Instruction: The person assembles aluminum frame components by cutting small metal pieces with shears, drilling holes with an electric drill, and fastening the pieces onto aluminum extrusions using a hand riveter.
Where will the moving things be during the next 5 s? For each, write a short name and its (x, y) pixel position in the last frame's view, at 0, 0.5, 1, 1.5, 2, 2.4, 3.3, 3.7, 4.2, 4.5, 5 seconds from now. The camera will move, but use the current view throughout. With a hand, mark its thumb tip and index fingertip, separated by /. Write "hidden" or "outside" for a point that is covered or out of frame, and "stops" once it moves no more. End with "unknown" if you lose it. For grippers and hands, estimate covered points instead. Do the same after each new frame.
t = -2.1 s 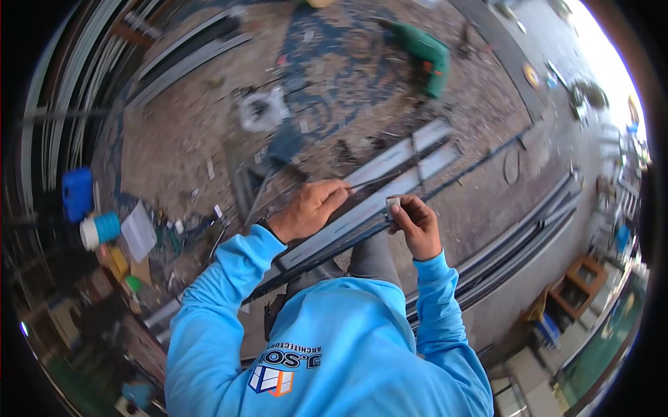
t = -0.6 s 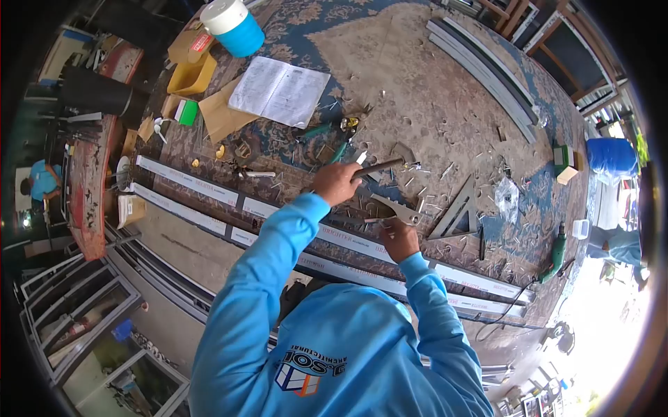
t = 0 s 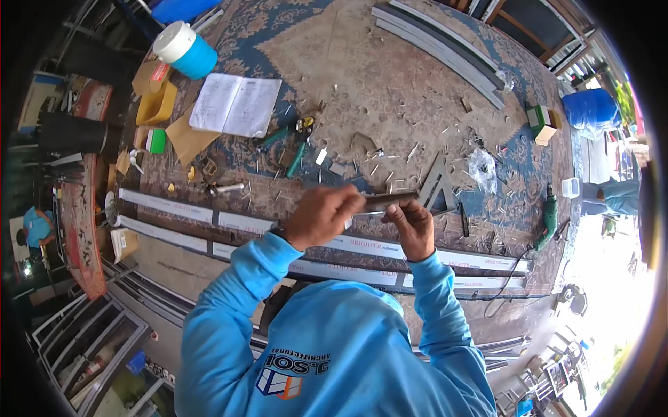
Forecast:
flat metal file with yellow-black handle: (382, 199) (358, 203) (384, 244) (388, 224) (354, 158) (398, 201) (394, 218) (320, 135) (339, 145) (387, 205) (411, 231)
small aluminum bracket: (322, 156) (322, 156) (322, 156) (322, 156) (322, 156) (322, 156) (322, 156) (322, 156) (326, 158) (394, 217) (408, 252)
small aluminum bracket: (391, 210) (414, 234) (397, 232) (384, 230) (374, 228) stops
small aluminum bracket: hidden hidden hidden hidden (397, 206) (395, 193) (385, 217) (380, 226) hidden hidden hidden
left hand: (363, 196)/(357, 202) (349, 215)/(340, 216) (367, 262)/(371, 249) (369, 245)/(377, 236) (347, 180)/(343, 173) (377, 200)/(372, 196) (372, 254)/(384, 233) (321, 161)/(308, 154) (325, 162)/(326, 149) (378, 233)/(377, 209) (390, 246)/(386, 245)
right hand: (392, 209)/(388, 207) (426, 231)/(417, 238) (402, 244)/(402, 241) (400, 245)/(401, 243) (381, 199)/(392, 187) (399, 190)/(389, 198) (387, 240)/(392, 240) (385, 237)/(395, 225) (368, 225)/(376, 212) (388, 223)/(387, 221) (406, 255)/(409, 252)

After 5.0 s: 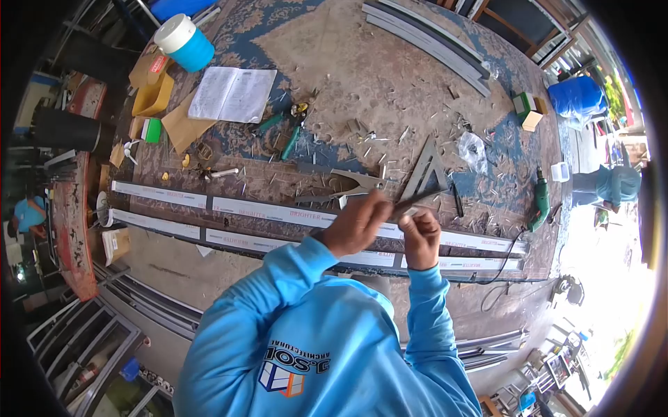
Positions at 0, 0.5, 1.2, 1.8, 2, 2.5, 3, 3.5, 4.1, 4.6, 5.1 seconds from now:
flat metal file with yellow-black handle: (407, 203) hidden hidden hidden hidden (363, 115) stops
green electric drill: (541, 199) (541, 199) (541, 199) (553, 193) (577, 212) (387, 230) (406, 232) (429, 235) (434, 225) stops
small aluminum bracket: (406, 219) (452, 239) (472, 317) (480, 320) (493, 302) (413, 233) (413, 232) hidden hidden hidden hidden
left hand: (389, 207)/(385, 208) (383, 192)/(375, 193) (533, 230)/(537, 210) (554, 212)/(556, 192) (580, 249)/(580, 221) (389, 278)/(375, 229) (404, 264)/(406, 214) (431, 263)/(437, 217) (443, 247)/(444, 208) (453, 243)/(450, 208) (450, 243)/(447, 209)
right hand: (404, 220)/(408, 218) (453, 249)/(454, 247) (480, 320)/(473, 315) (486, 320)/(484, 316) (498, 301)/(497, 300) (414, 233)/(423, 224) (414, 242)/(420, 224) stops

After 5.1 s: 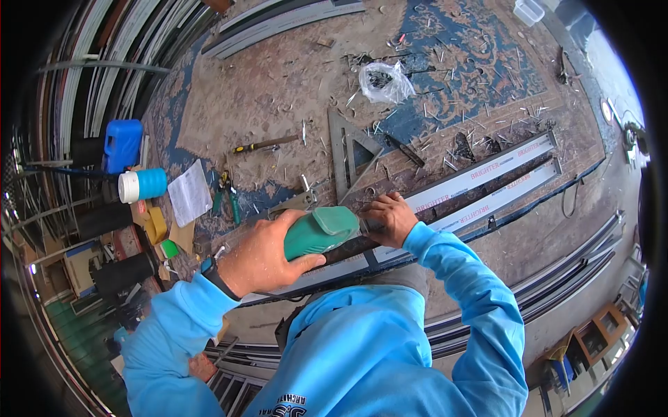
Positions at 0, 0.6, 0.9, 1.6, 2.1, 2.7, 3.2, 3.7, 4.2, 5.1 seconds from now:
green electric drill: (323, 231) (330, 264) (313, 236) (305, 97) (307, 103) stops
hand riveter: (296, 202) (296, 202) (296, 202) (296, 206) (296, 209) (197, 241) (284, 233) (298, 242) (336, 228) (320, 249)
left hand: (319, 259)/(306, 218) (310, 295)/(317, 248) (302, 270)/(296, 217) (305, 136)/(288, 112) (273, 240)/(259, 207) (187, 269)/(183, 256) (282, 259)/(270, 230) (298, 259)/(295, 232) (339, 241)/(328, 221) (304, 287)/(300, 259)
right hand: (371, 234)/(366, 216) (371, 234)/(366, 216) (370, 234)/(364, 217) (396, 122)/(391, 111) (380, 79)/(381, 74) (382, 77)/(388, 72) (251, 212)/(258, 204) (294, 231)/(293, 222) (367, 238)/(360, 215) (357, 219)/(334, 222)

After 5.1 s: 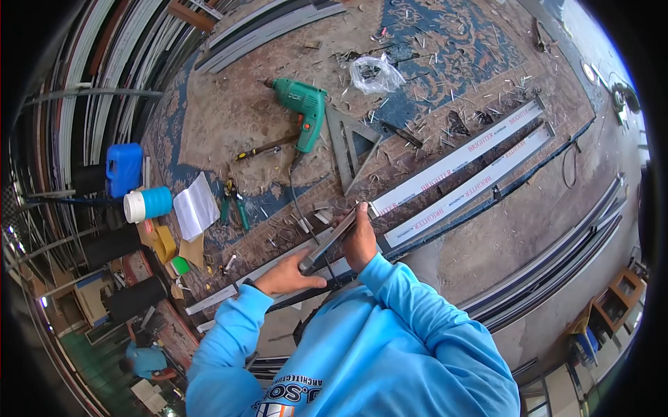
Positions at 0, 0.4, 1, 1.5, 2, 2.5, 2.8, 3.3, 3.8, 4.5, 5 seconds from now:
green electric drill: (303, 104) (303, 104) (303, 104) (303, 104) (292, 95) (316, 245) (334, 240) (345, 245) (343, 247) (310, 232) (292, 94)
hand riveter: (332, 240) (334, 237) (276, 254) (279, 222) (275, 222) stops
left hand: (320, 279)/(313, 253) (320, 273)/(317, 246) (256, 280)/(259, 279) (293, 208)/(265, 184) (306, 113)/(274, 94) (314, 277)/(295, 237) (335, 266)/(316, 225) (349, 271)/(324, 229) (347, 273)/(320, 236) (305, 264)/(287, 218) (313, 124)/(294, 100)
right hand: (365, 205)/(343, 212) (369, 208)/(344, 216) (297, 242)/(298, 229) (382, 216)/(370, 199) (380, 216)/(371, 198) (382, 216)/(371, 197) (383, 216)/(370, 197) (384, 215)/(370, 198) (383, 215)/(370, 199) (381, 215)/(369, 196) (414, 215)/(415, 186)

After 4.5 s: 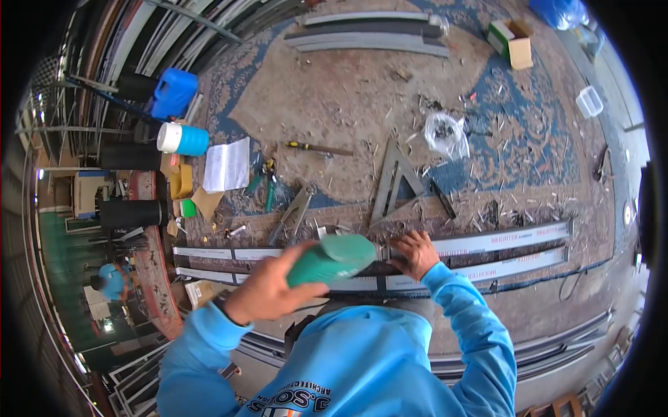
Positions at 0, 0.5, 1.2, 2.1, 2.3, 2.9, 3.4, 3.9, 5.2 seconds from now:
green electric drill: (334, 260) (365, 114) (369, 123) stops
hand riveter: (293, 214) (293, 214) (248, 203) (335, 278) (338, 286) (362, 274) (368, 271) (365, 270) (366, 291)
left hand: (322, 290)/(323, 244) (374, 154)/(367, 124) (245, 219)/(241, 212) (330, 291)/(326, 277) (335, 303)/(327, 284) (364, 289)/(354, 272) (368, 288)/(357, 273) (366, 287)/(355, 269) (370, 331)/(363, 312)
right hand: (393, 261)/(390, 240) (420, 277)/(434, 256) (356, 183)/(359, 179) (343, 245)/(337, 258) (358, 268)/(359, 283) (388, 288)/(381, 302) (380, 277)/(373, 281) (381, 281)/(391, 270) (386, 258)/(368, 271)

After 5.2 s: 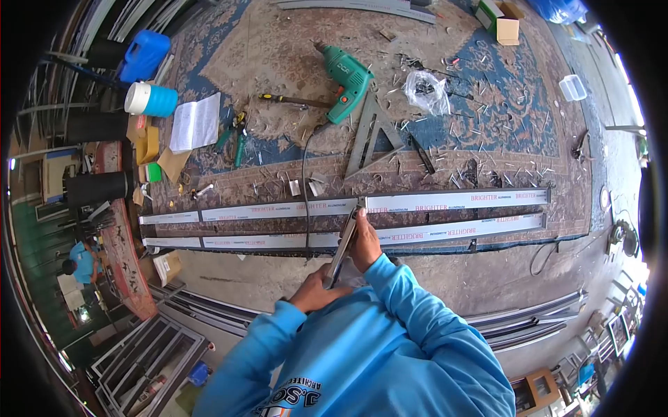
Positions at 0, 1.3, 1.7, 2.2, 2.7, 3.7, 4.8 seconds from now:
green electric drill: (348, 77) (348, 77) (347, 69) (244, 88) (224, 253) (293, 258) (330, 247)
hand riveter: (343, 245) (243, 156) (255, 165) stops
small aluminum bracket: (318, 178) (318, 178) (318, 178) (318, 178) (318, 174) (357, 240) hidden
left hand: (350, 288)/(340, 269) (253, 189)/(241, 179) (375, 99)/(340, 66) (226, 103)/(240, 84) (213, 277)/(216, 262) (285, 291)/(282, 244) (321, 275)/(324, 232)
right hand: (364, 209)/(345, 224) (402, 224)/(413, 218) (396, 242)/(405, 238) (379, 165)/(384, 163) (321, 185)/(307, 170) (363, 251)/(362, 231) (366, 250)/(364, 232)

